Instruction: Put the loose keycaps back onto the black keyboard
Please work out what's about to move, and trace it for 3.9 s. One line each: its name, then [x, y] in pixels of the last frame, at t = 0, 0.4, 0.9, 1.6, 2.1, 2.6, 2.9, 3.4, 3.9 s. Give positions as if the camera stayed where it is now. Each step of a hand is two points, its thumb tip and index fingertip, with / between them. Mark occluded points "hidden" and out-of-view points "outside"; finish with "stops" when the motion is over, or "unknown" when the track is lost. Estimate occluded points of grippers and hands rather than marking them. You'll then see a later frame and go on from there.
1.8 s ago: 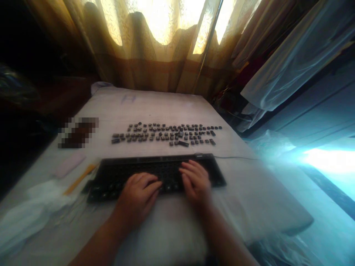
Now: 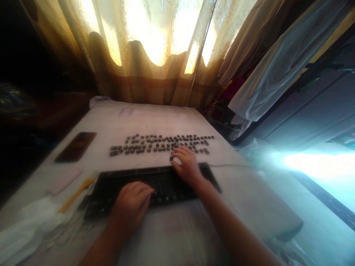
left hand: [147, 194]/[154, 192] [150, 197]/[158, 195] [150, 198]/[159, 195] [149, 199]/[159, 197] [150, 198]/[158, 196] [157, 207]/[165, 200] [160, 208]/[166, 195] [157, 206]/[166, 195] [156, 205]/[166, 194]
right hand: [173, 161]/[171, 159] [185, 182]/[180, 179] [176, 193]/[171, 189] [179, 191]/[174, 187] [178, 190]/[174, 186] [171, 194]/[165, 190] [169, 193]/[164, 191] stops

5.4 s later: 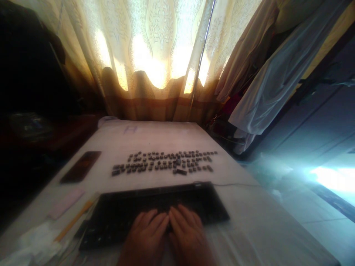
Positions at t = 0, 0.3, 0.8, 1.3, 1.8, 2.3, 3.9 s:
left hand: [161, 233]/[169, 220] [159, 232]/[169, 219] [159, 231]/[166, 221] [160, 232]/[168, 221] [159, 232]/[167, 221] [159, 232]/[168, 220] [129, 207]/[133, 204]
right hand: [171, 228]/[167, 214] [174, 223]/[167, 214] [173, 221]/[168, 218] stops

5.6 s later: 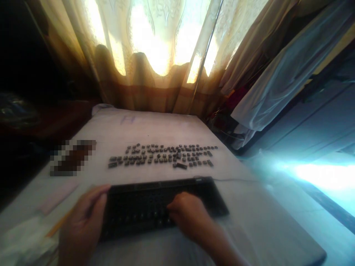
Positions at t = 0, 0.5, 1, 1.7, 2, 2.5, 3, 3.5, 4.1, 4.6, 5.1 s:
left hand: [103, 198]/[107, 189] [105, 197]/[106, 188] [107, 195]/[110, 189] [108, 197]/[111, 190] [108, 196]/[112, 189] [109, 196]/[113, 189] [109, 195]/[113, 189] [110, 196]/[113, 189] [112, 197]/[114, 191] stops
right hand: [172, 212]/[167, 216] [173, 212]/[168, 215] [173, 213]/[166, 210] [179, 178]/[175, 176] [174, 173]/[171, 173] [175, 173]/[172, 170] [180, 175]/[176, 174] stops

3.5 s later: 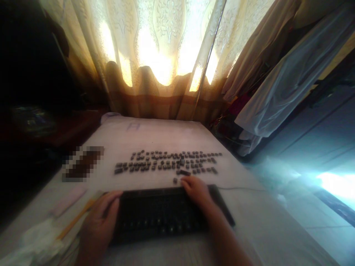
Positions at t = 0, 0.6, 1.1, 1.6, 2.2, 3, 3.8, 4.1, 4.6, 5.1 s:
left hand: [116, 201]/[119, 195] [118, 202]/[119, 196] [120, 202]/[121, 198] [119, 202]/[121, 197] [119, 186]/[121, 183] [119, 189]/[121, 190] stops
right hand: [183, 182]/[180, 181] [184, 182]/[180, 182] [184, 183]/[180, 182] [184, 183]/[180, 183] [184, 183]/[179, 183] [184, 183]/[180, 183] [183, 183]/[179, 182] [183, 180]/[179, 181] [164, 159]/[162, 159] [156, 158]/[157, 158]

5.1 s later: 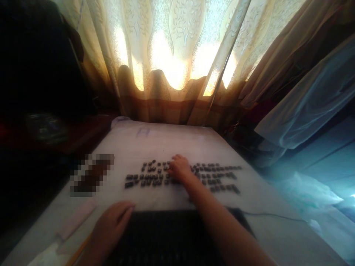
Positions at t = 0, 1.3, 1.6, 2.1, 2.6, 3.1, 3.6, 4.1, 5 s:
right hand: [168, 169]/[169, 169] [202, 192]/[195, 187] [202, 192]/[196, 186] [198, 192]/[194, 187] [218, 193]/[209, 189] [215, 201]/[207, 196] [214, 201]/[207, 197] [216, 202]/[206, 197] [200, 197]/[193, 191]

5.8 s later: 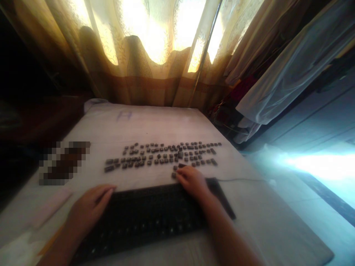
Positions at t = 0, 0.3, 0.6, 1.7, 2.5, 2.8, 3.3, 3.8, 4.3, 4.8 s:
small black keycap: [174, 175] [173, 175] [173, 175] [174, 176] [164, 177] stops
small black keycap: [175, 168] [175, 168] [175, 168] [175, 168] [175, 168] [176, 168] [176, 187] [173, 218] [174, 221] hidden
right hand: [178, 176]/[175, 173] [177, 177]/[173, 174] [176, 177]/[173, 175] [175, 175]/[172, 176] [182, 165]/[178, 164] [178, 170]/[175, 166] [178, 189]/[174, 186] [176, 223]/[171, 218] [177, 219]/[175, 221] [178, 216]/[178, 225]

